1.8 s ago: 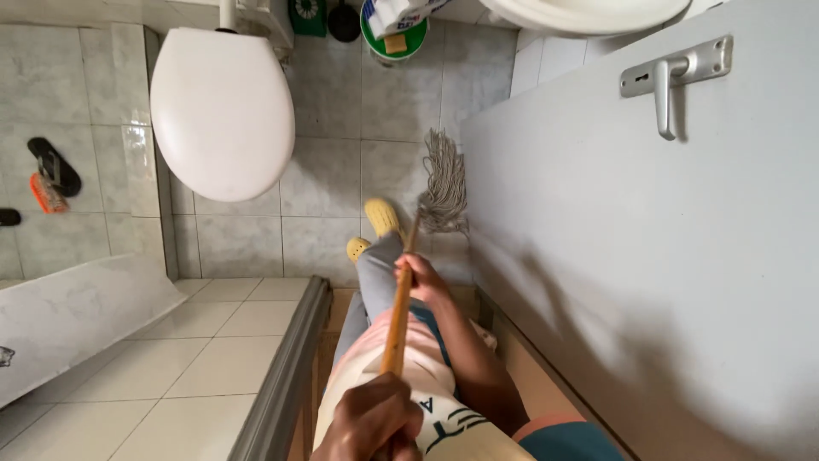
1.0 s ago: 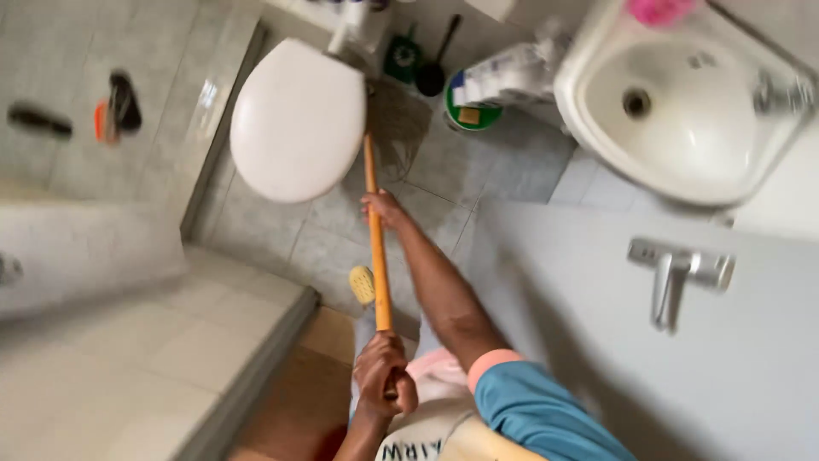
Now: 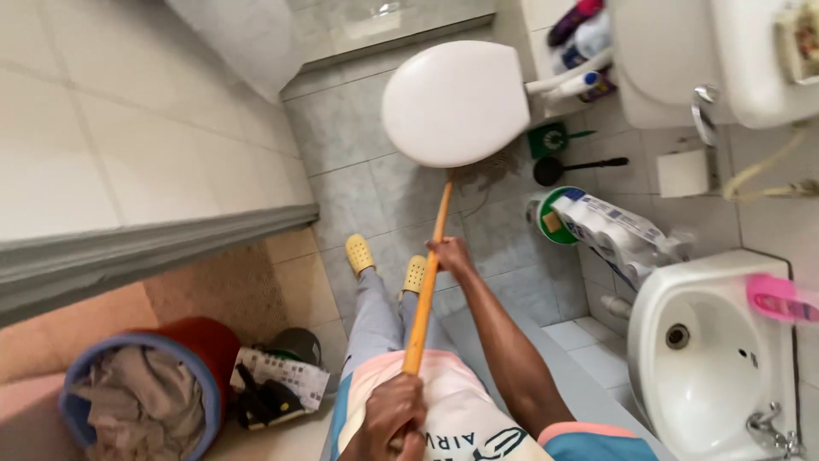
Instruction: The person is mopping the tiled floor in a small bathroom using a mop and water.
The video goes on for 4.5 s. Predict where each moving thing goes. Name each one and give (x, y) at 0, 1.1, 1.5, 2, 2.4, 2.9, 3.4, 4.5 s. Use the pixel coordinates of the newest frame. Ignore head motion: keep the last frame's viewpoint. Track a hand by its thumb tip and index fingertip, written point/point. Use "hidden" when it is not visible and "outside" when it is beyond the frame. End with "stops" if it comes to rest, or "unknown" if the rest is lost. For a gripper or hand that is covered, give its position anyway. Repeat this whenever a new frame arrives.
string mop with wooden handle: (438, 236) (359, 299) (404, 305) (310, 354) (307, 392) (360, 339) (347, 240) (332, 121)
left hand: (408, 426)/(409, 424) outside outside outside outside outside (323, 446)/(325, 451) (307, 314)/(307, 321)
right hand: (426, 243)/(430, 250) (369, 299)/(373, 301) (414, 302)/(418, 310) (317, 361)/(326, 368) (320, 406)/(334, 415) (365, 344)/(371, 350) (351, 263)/(361, 255) (320, 135)/(332, 134)

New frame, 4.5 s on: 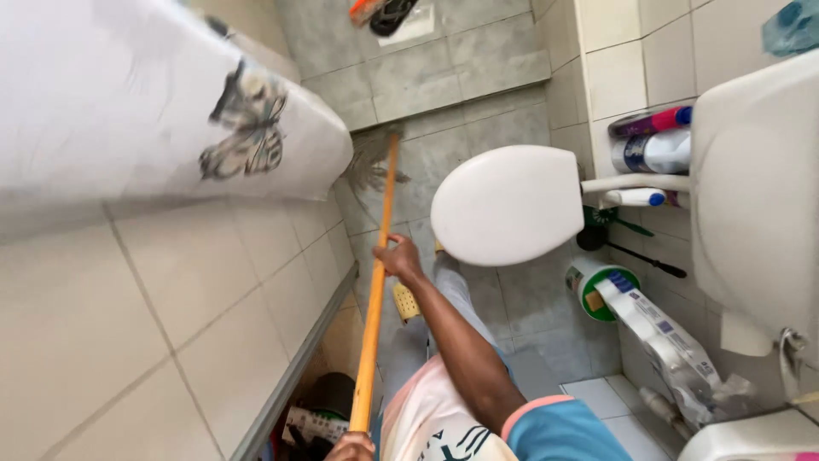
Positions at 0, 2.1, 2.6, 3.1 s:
string mop with wooden handle: (384, 233) (382, 191) (468, 82) (396, 62)
right hand: (373, 252)/(384, 240) (368, 201)/(378, 200) (452, 131)/(456, 137) (379, 95)/(375, 100)

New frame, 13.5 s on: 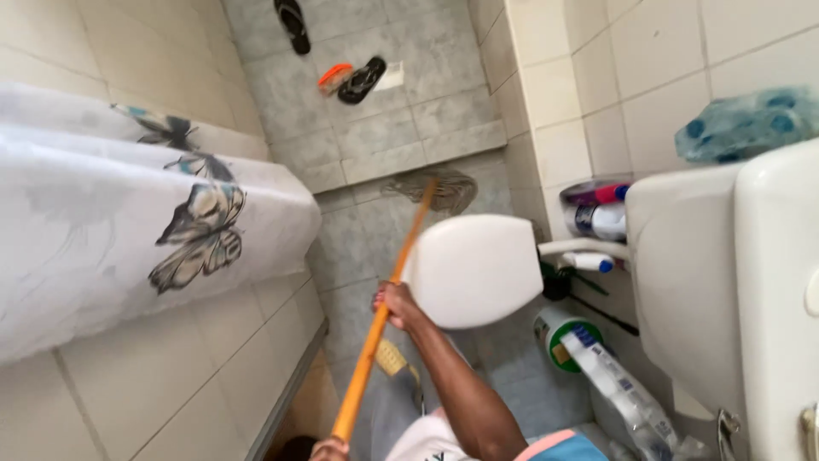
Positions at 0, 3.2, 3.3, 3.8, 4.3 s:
string mop with wooden handle: (401, 262) (316, 297) (319, 300) (318, 296) (393, 273)
right hand: (378, 288)/(381, 292) (311, 328)/(314, 331) (315, 329)/(318, 332) (313, 320)/(316, 325) (376, 305)/(378, 308)

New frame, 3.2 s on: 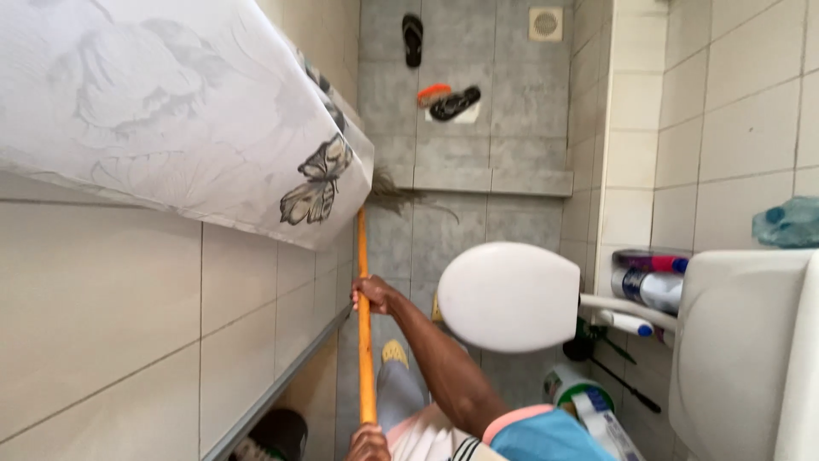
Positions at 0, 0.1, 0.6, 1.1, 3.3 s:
string mop with wooden handle: (362, 262) (363, 267) (364, 262) (436, 263) (429, 278)
right hand: (350, 289)/(352, 291) (352, 291)/(354, 294) (353, 282)/(355, 287) (412, 287)/(413, 290) (408, 298)/(409, 303)

